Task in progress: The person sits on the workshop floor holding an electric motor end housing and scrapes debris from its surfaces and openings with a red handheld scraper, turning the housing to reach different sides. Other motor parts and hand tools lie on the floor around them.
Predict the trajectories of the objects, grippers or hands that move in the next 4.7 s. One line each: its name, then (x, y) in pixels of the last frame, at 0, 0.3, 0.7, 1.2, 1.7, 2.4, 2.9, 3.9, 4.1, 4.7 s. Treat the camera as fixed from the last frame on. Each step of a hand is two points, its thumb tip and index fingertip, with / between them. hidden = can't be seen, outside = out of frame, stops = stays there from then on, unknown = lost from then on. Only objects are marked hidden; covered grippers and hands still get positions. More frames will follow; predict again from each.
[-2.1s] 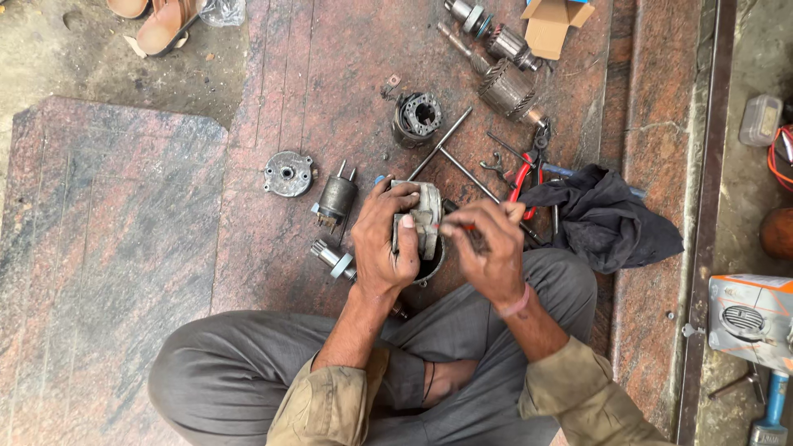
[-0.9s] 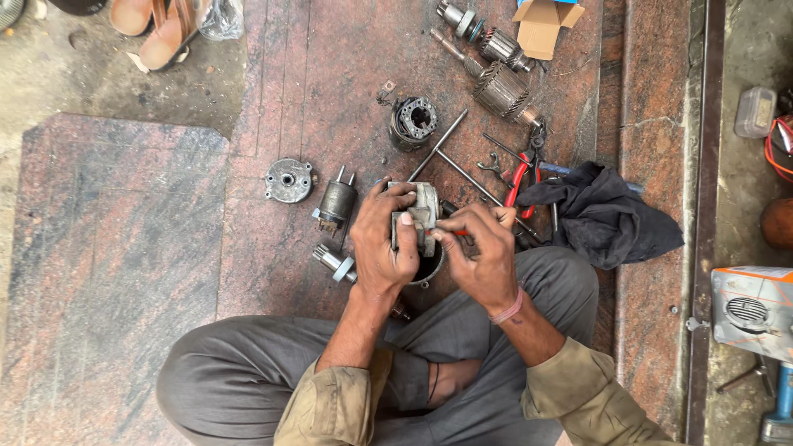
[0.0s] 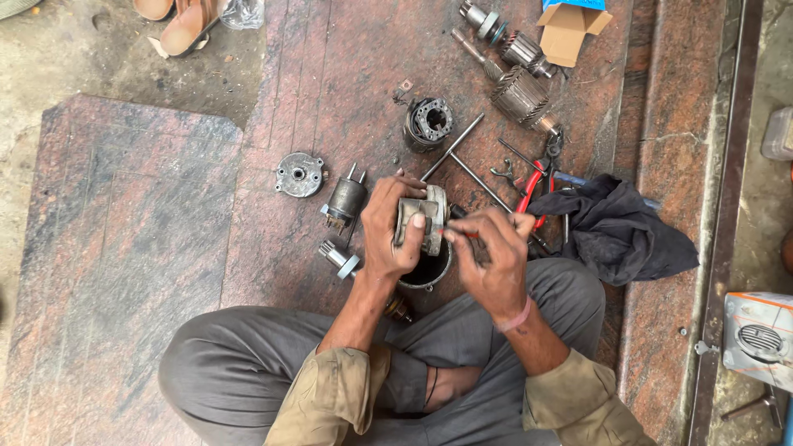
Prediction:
small red scraper: (449, 230) (452, 220) (460, 214) (452, 230) (479, 228) (466, 215) (468, 228) (447, 235) (449, 215) (452, 219)
left hand: (428, 217)/(419, 195) (425, 206)/(418, 192) (428, 202)/(419, 191) (429, 197)/(418, 185) (428, 196)/(419, 186) (436, 200)/(421, 189) (433, 200)/(419, 193) (426, 197)/(416, 188) stops
right hand: (451, 234)/(456, 228) (454, 222)/(458, 218) (456, 220)/(459, 215) (453, 226)/(456, 221) (474, 226)/(473, 220) (478, 224)/(468, 216) (473, 231)/(465, 224) (460, 228)/(450, 223) (462, 224)/(453, 217) (463, 219)/(455, 211)

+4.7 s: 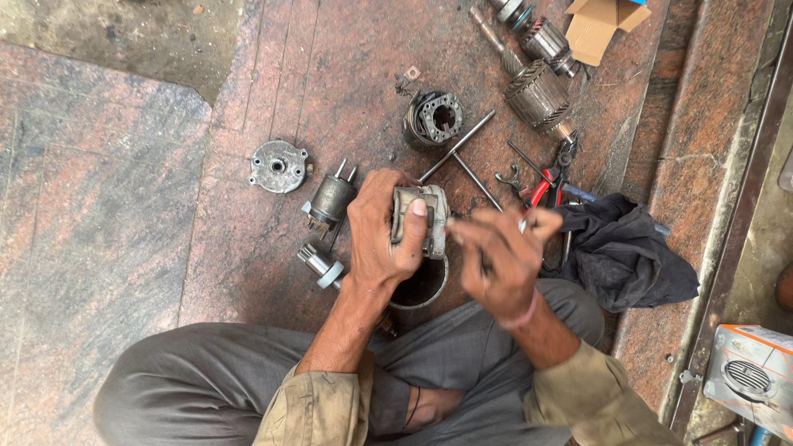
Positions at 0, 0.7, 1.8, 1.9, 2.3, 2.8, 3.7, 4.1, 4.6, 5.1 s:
silver metal motor end housing: (421, 221) (420, 222) (417, 244) (415, 239) (393, 222) (409, 249) (410, 249) (406, 241) (405, 237) (404, 231)
small red scraper: (451, 230) (441, 250) (465, 215) (458, 217) (452, 213) (450, 227) (451, 238) (438, 239) (438, 224) (437, 213)
left hand: (423, 203)/(409, 190) (420, 207)/(408, 192) (422, 251)/(407, 218) (416, 243)/(405, 213) (365, 187)/(379, 189) (398, 192)/(394, 193) (398, 199)/(389, 198) (386, 186)/(387, 186) (374, 178)/(380, 181) (373, 169)/(380, 172)
right hand: (463, 230)/(455, 223) (455, 248)/(447, 242) (473, 221)/(464, 209) (468, 223)/(457, 213) (462, 217)/(452, 208) (457, 225)/(454, 210) (457, 235)/(457, 225) (455, 233)/(446, 228) (451, 230)/(441, 226) (446, 220)/(437, 221)

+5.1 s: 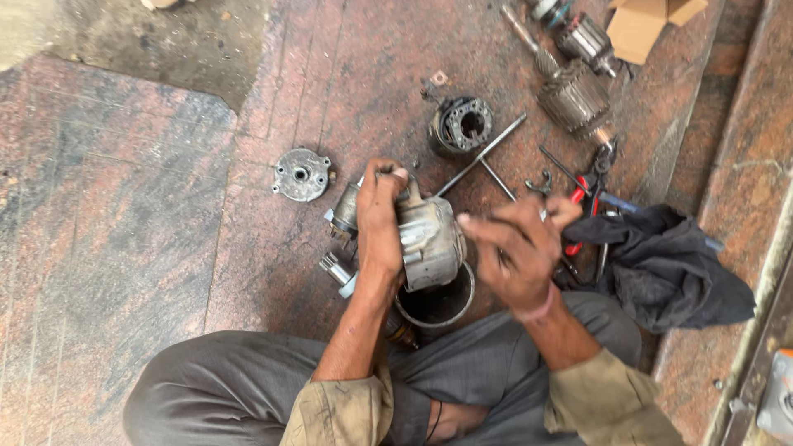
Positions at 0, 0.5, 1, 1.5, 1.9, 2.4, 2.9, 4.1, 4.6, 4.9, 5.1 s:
small red scraper: (462, 223) (461, 239) (458, 208) (460, 217) (459, 229) (460, 212) (449, 208) (454, 212) (442, 203) (450, 211) (453, 229)
left hand: (397, 176)/(404, 178) (396, 172)/(406, 176) (399, 165)/(405, 177) (396, 164)/(404, 175) (396, 167)/(405, 174) (393, 166)/(401, 174) (391, 168)/(398, 179) (395, 166)/(402, 179) (391, 168)/(398, 178) (382, 170)/(391, 180) (380, 170)/(389, 181)
right hand: (472, 229)/(463, 232) (478, 230)/(462, 234) (484, 213)/(462, 213) (471, 218)/(455, 218) (478, 222)/(460, 224) (482, 220)/(461, 219) (474, 209)/(456, 208) (463, 212)/(458, 203) (458, 207)/(449, 201) (461, 215)/(452, 208) (455, 227)/(451, 221)

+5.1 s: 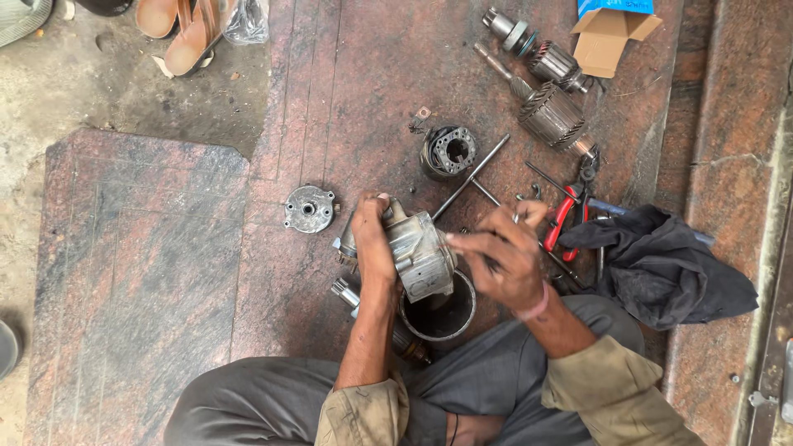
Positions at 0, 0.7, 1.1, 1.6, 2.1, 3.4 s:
silver metal motor end housing: (418, 254) (419, 254) (417, 253) (408, 254) (406, 252) (398, 246)
small red scraper: (452, 245) (445, 226) (446, 228) (442, 252) (442, 257) (440, 263)
left hand: (381, 197)/(389, 206) (383, 198)/(393, 204) (380, 197)/(392, 202) (373, 198)/(386, 202) (368, 198)/(382, 202) (360, 189)/(374, 200)
right hand: (454, 243)/(449, 238) (456, 225)/(448, 222) (457, 225)/(449, 224) (459, 254)/(445, 250) (458, 256)/(443, 251) (455, 266)/(442, 260)

